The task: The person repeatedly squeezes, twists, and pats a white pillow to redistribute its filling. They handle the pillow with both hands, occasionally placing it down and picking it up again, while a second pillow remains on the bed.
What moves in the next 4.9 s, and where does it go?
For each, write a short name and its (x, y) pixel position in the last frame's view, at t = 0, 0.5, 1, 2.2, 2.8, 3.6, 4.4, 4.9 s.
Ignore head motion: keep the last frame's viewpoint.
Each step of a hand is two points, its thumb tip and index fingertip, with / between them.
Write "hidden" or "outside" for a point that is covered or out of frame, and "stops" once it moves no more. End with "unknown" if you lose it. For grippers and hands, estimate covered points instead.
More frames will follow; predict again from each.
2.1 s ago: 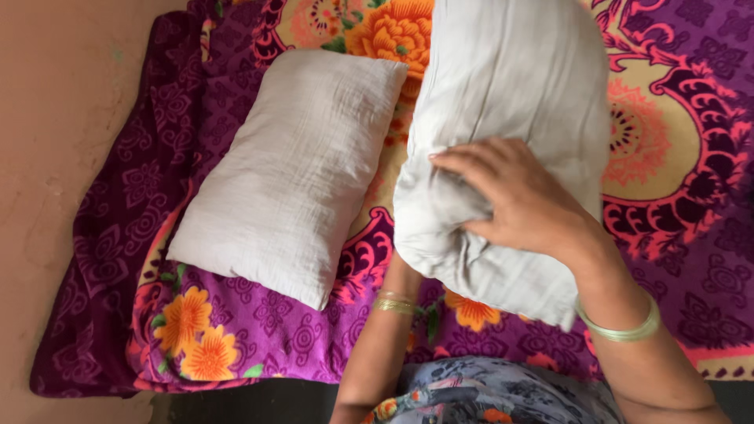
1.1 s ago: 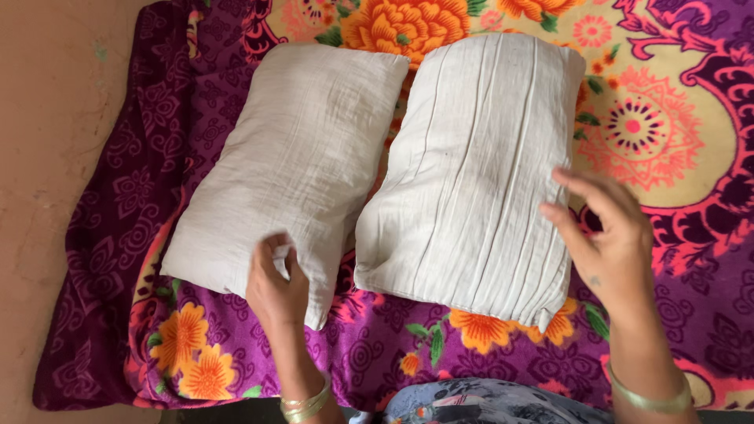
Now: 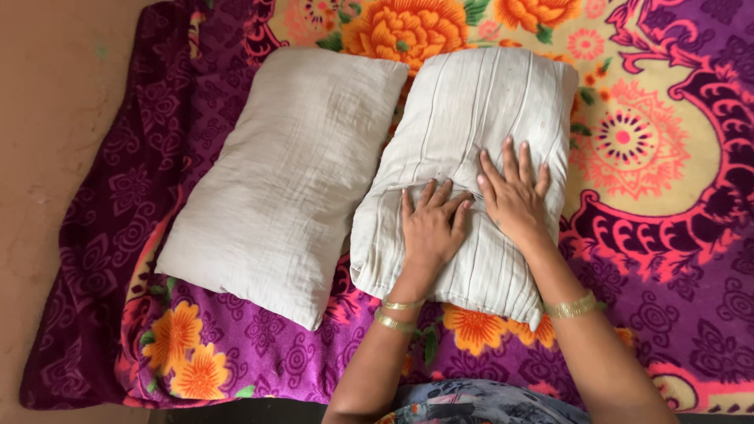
white striped pillow: (468, 183) (459, 180) (449, 180) (458, 177) (461, 183) (478, 202) (456, 154) (466, 171)
left hand: (466, 207)/(465, 193) (452, 229)/(435, 201) (445, 237)/(429, 210) (469, 226)/(436, 185) (488, 310)/(484, 286) (513, 260)/(512, 230) (436, 162)/(427, 154) (472, 214)/(463, 198)
right hand: (482, 179)/(483, 151) (534, 245)/(534, 223) (568, 227)/(553, 220) (554, 223)/(534, 223) (526, 230)/(517, 227) (544, 282)/(545, 239) (483, 232)/(501, 220) (478, 243)/(487, 227)

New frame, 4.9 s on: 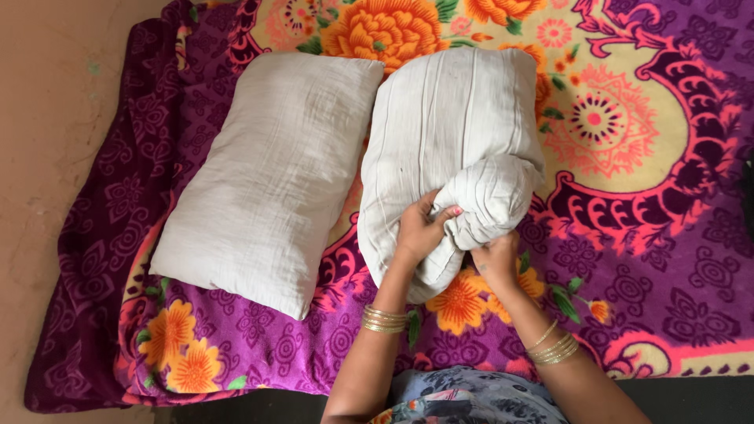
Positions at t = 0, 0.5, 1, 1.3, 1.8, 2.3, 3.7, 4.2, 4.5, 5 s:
white striped pillow: (450, 165) (449, 156) (454, 176) (453, 175) (443, 175) (462, 201) (460, 230) (518, 225) (485, 238) (494, 235)
left hand: (456, 204)/(448, 190) (419, 173)/(429, 181) (461, 239)/(467, 203) (466, 220)/(460, 200) (432, 191)/(428, 177) (496, 194)/(492, 187) (437, 220)/(428, 186) (467, 235)/(466, 232) (490, 257)/(485, 241) (483, 252)/(474, 210)
right hand: (465, 233)/(473, 218) (466, 228)/(469, 216) (487, 223)/(494, 212) (491, 226)/(490, 225) (481, 278)/(477, 272) (538, 220)/(524, 202) (493, 242)/(496, 194) (553, 210)/(586, 179) (512, 274)/(518, 227) (532, 254)/(529, 222)

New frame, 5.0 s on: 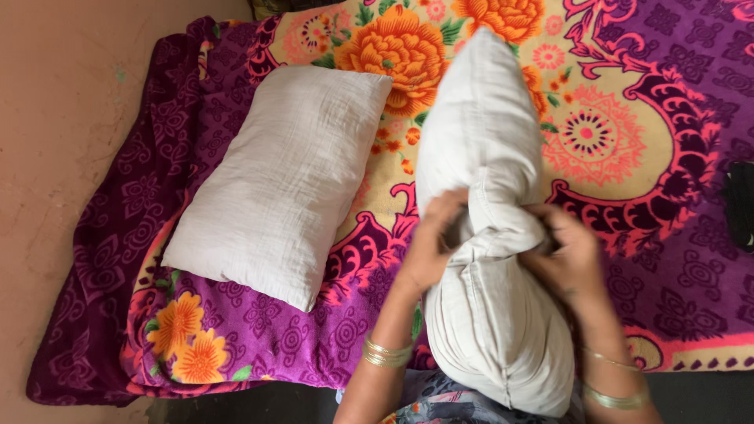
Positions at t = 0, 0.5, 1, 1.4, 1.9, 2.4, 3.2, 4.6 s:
left hand: (480, 237)/(472, 197) (441, 206)/(447, 195) (482, 216)/(484, 206) (483, 218)/(482, 208) (487, 231)/(485, 207) (499, 238)/(495, 209) (476, 216)/(467, 205) (465, 235)/(461, 224)
right hand: (526, 244)/(523, 213) (546, 251)/(511, 234) (516, 233)/(527, 208) (534, 238)/(538, 203) (520, 231)/(522, 207) (548, 216)/(557, 207) (556, 238)/(572, 226) (516, 249)/(536, 229)

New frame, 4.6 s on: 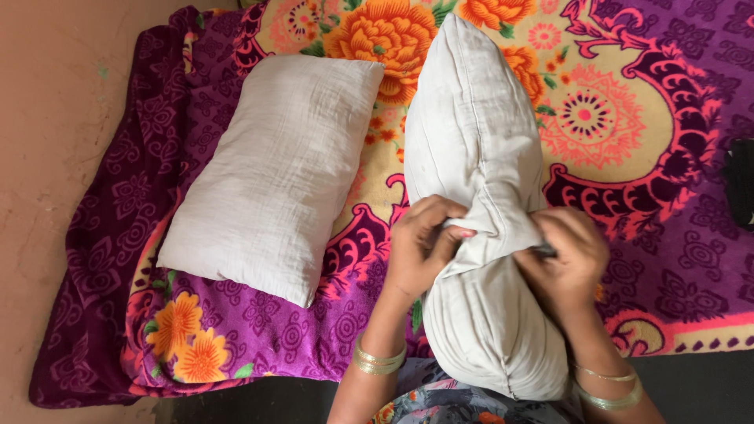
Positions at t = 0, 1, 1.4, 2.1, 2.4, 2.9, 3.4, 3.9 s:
white striped pillow: (484, 212) (490, 208) (491, 215) (466, 220) (487, 210) (487, 210) (483, 212) (475, 211)
left hand: (462, 229)/(458, 217) (499, 271)/(493, 255) (466, 240)/(463, 233) (421, 189)/(417, 178) (487, 226)/(467, 201) (471, 221)/(461, 214) (466, 245)/(460, 213) (458, 227)/(451, 211)
right hand: (515, 241)/(534, 220) (546, 224)/(560, 206) (586, 208)/(594, 192) (514, 233)/(509, 216) (523, 214)/(526, 197) (552, 208)/(563, 182) (543, 210)/(551, 190) (560, 210)/(568, 195)

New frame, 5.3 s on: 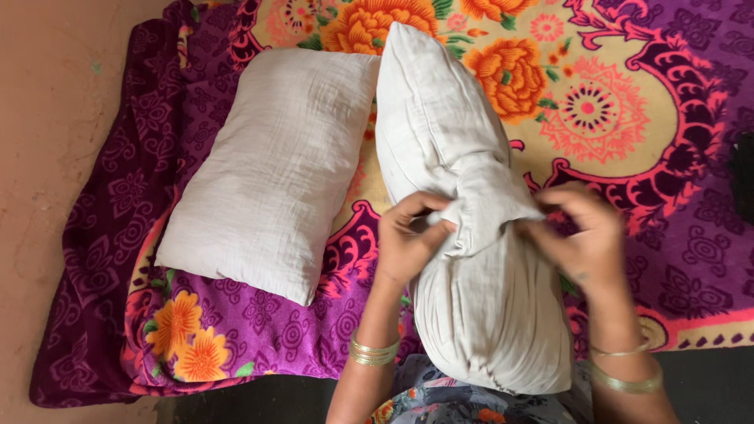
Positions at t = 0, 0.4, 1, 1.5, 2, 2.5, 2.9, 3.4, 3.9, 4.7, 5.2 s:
white striped pillow: (471, 212) (470, 209) (471, 209) (465, 213) (466, 211) (473, 212) (470, 214) (484, 207) (489, 206) (475, 210) (473, 205)
left hand: (462, 225)/(455, 211) (450, 225)/(448, 209) (464, 230)/(468, 216) (450, 218)/(448, 212) (463, 226)/(458, 211) (484, 232)/(476, 219) (474, 224)/(468, 213) (442, 256)/(448, 222) (442, 230)/(440, 229) (463, 232)/(465, 214) (455, 231)/(463, 202)
right hand: (527, 220)/(542, 205) (519, 222)/(541, 204) (524, 215)/(541, 201) (496, 229)/(514, 207) (510, 218)/(524, 195) (508, 219)/(520, 201) (498, 230)/(509, 208) (556, 222)/(552, 197) (559, 204)/(578, 183) (523, 230)/(525, 208) (505, 238)/(504, 211)

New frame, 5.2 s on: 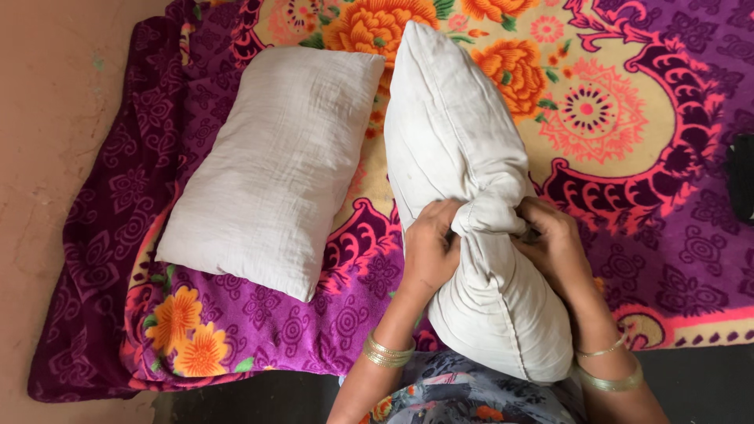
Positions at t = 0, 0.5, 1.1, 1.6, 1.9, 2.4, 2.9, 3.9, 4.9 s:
white striped pillow: (476, 206) (462, 217) (476, 215) (477, 216) (466, 215) (482, 211) (494, 206) (504, 211) (489, 217)
left hand: (458, 231)/(466, 203) (419, 258)/(412, 251) (440, 272)/(433, 265) (454, 264)/(453, 252) (479, 255)/(478, 245) (492, 258)/(483, 249) (496, 278)/(482, 237) (518, 274)/(512, 244) (466, 239)/(461, 225)
right hand: (507, 239)/(506, 213) (537, 283)/(543, 257) (572, 225)/(577, 205) (555, 250)/(559, 225) (512, 280)/(517, 246) (548, 271)/(553, 228) (574, 253)/(590, 220) (590, 239)/(593, 227) (625, 226)/(623, 217)

